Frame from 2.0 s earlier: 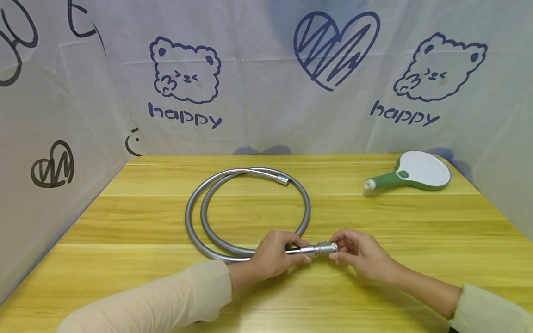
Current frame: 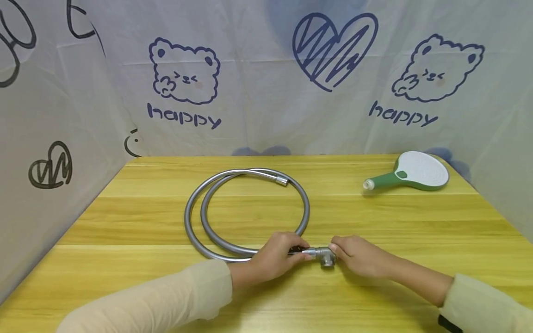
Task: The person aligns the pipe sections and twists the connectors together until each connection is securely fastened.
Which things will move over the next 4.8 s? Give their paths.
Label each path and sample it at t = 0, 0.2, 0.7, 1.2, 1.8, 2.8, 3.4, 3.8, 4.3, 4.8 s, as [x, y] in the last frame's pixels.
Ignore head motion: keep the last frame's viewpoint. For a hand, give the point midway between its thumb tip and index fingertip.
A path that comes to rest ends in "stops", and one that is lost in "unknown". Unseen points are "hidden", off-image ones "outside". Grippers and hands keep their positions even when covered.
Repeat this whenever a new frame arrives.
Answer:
left hand: [307, 249] [307, 249] [301, 237] [287, 209] [281, 186] [279, 177] [280, 181] stops
right hand: [325, 247] [326, 247] [333, 227] [346, 202] [358, 187] [368, 182] [371, 181] [371, 182] [369, 185] [359, 187]

